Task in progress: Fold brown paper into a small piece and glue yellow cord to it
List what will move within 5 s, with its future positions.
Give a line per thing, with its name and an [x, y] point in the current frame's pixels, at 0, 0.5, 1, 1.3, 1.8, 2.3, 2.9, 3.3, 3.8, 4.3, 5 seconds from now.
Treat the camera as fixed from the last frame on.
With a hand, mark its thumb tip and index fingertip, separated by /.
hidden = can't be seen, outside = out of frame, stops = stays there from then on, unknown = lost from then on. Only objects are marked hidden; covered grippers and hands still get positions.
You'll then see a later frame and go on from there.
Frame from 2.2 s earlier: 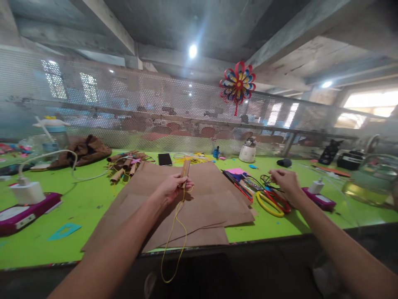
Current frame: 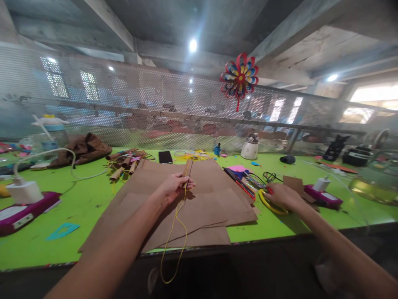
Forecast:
folded brown paper with yellow cord: [187, 172] [188, 172] [188, 172] [189, 173] [189, 172] [189, 173] [188, 172] [189, 172] [186, 172] [175, 168] [174, 170]
blue hot glue gun: [238, 174] [238, 174] [238, 174] [238, 174] [238, 174] [234, 173] [243, 153] [241, 146] [220, 166] [212, 185] [213, 187]
scissors with red and yellow handles: [268, 196] [269, 194] [273, 187] [281, 205] [259, 198] stops
small tan paper rectangle: hidden hidden hidden hidden hidden hidden [244, 161] [225, 151] [191, 220] [191, 220] [187, 208]
left hand: [163, 179]/[164, 178] [163, 179]/[164, 179] [163, 180]/[165, 179] [165, 181]/[166, 179] [165, 182]/[167, 181] [166, 183]/[167, 182] [166, 184]/[167, 183] [166, 184]/[168, 183] [164, 184]/[165, 182] [152, 176]/[152, 176] [151, 174]/[150, 174]
right hand: [238, 193]/[240, 191] [241, 194]/[240, 185] [245, 185]/[246, 183] [250, 204]/[251, 200] [224, 174]/[226, 179] [220, 178]/[215, 176] [224, 160]/[222, 156] [216, 153]/[212, 150] [199, 170]/[196, 178] [195, 194]/[188, 184] [164, 221]/[159, 199]

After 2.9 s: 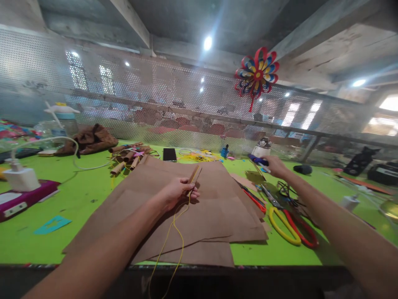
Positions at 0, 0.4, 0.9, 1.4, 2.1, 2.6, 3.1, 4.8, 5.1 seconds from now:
folded brown paper with yellow cord: [195, 177] [195, 176] [192, 177] [180, 170] [179, 172] [183, 171] [182, 174] stops
blue hot glue gun: [259, 161] [262, 153] [233, 174] [220, 194] stops
small tan paper rectangle: [258, 169] [240, 157] [193, 231] [193, 231] [190, 218] [215, 186] [228, 168] [229, 173] [230, 173]
left hand: [169, 187]/[169, 186] [169, 188]/[171, 186] [167, 186]/[168, 185] [155, 176]/[154, 176] [154, 175]/[153, 175] [158, 179]/[158, 177] [161, 180]/[161, 180] stops
right hand: [235, 166]/[233, 161] [229, 158]/[224, 154] [207, 176]/[203, 184] [200, 201]/[193, 189] [163, 231]/[160, 205] unknown

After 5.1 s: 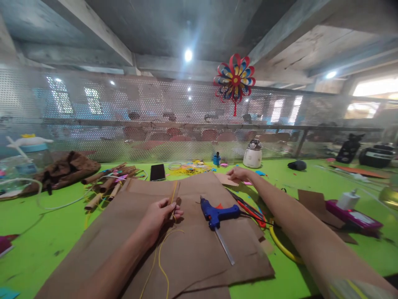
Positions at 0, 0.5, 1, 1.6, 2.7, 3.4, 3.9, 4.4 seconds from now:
folded brown paper with yellow cord: [175, 195] [176, 195] [175, 194] [176, 194] [177, 194] [177, 194] [180, 194] [183, 194]
pink paper piece: [248, 183] [248, 183] [249, 179] [252, 180] hidden [226, 182] [229, 189] [229, 189]
right hand: [200, 181]/[197, 180] [190, 181]/[188, 184] [221, 175]/[221, 174] [229, 185]/[221, 177] unknown

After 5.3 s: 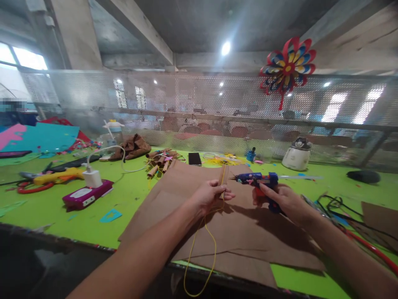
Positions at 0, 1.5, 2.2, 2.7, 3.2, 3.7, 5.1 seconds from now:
folded brown paper with yellow cord: [223, 178] [226, 181] [228, 184] [226, 182] [229, 183] stops
blue hot glue gun: [261, 182] [262, 181] [264, 179] [261, 182] [267, 178] [266, 180] [269, 178]
right hand: [234, 187]/[228, 199] [232, 186]/[234, 201] [233, 183]/[235, 199] [231, 186]/[233, 198] [236, 181]/[235, 192] [235, 183]/[231, 192] [237, 180]/[232, 188]

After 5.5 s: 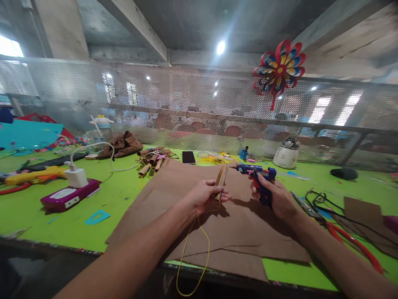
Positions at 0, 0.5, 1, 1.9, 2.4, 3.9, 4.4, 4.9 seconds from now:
blue hot glue gun: [261, 175] [260, 176] [262, 176] [257, 178] [253, 180] [251, 183] [253, 182] [257, 181]
right hand: [231, 178]/[226, 183] [231, 178]/[225, 184] [231, 178]/[226, 185] [230, 180]/[224, 187] [228, 183]/[221, 190] [227, 186]/[221, 192] [226, 186]/[223, 194] [229, 184]/[223, 188]

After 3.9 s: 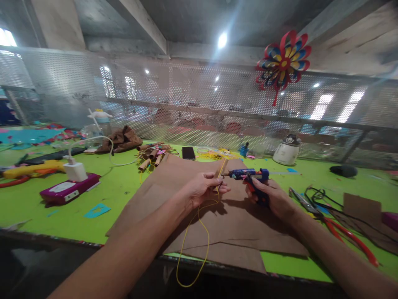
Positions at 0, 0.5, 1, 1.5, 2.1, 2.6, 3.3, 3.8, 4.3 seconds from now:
folded brown paper with yellow cord: [220, 172] [219, 171] [219, 170] [222, 173] [223, 171] [217, 170] [220, 171] [230, 176] [232, 178]
blue hot glue gun: [254, 177] [256, 176] [260, 175] [259, 173] [269, 168] [261, 175] [260, 179] stops
left hand: [197, 182]/[197, 180] [197, 181]/[197, 180] [195, 181]/[197, 179] [198, 183]/[199, 182] [197, 183]/[197, 181] [191, 179]/[188, 179] [196, 184]/[195, 184] [200, 189]/[202, 189] [201, 192]/[205, 190]
right hand: [227, 181]/[221, 188] [226, 181]/[222, 190] [229, 179]/[223, 184] [228, 179]/[223, 184] [229, 173]/[229, 178] [220, 182]/[226, 182] [212, 163]/[211, 167] [194, 173]/[201, 175] [196, 174]/[201, 169]

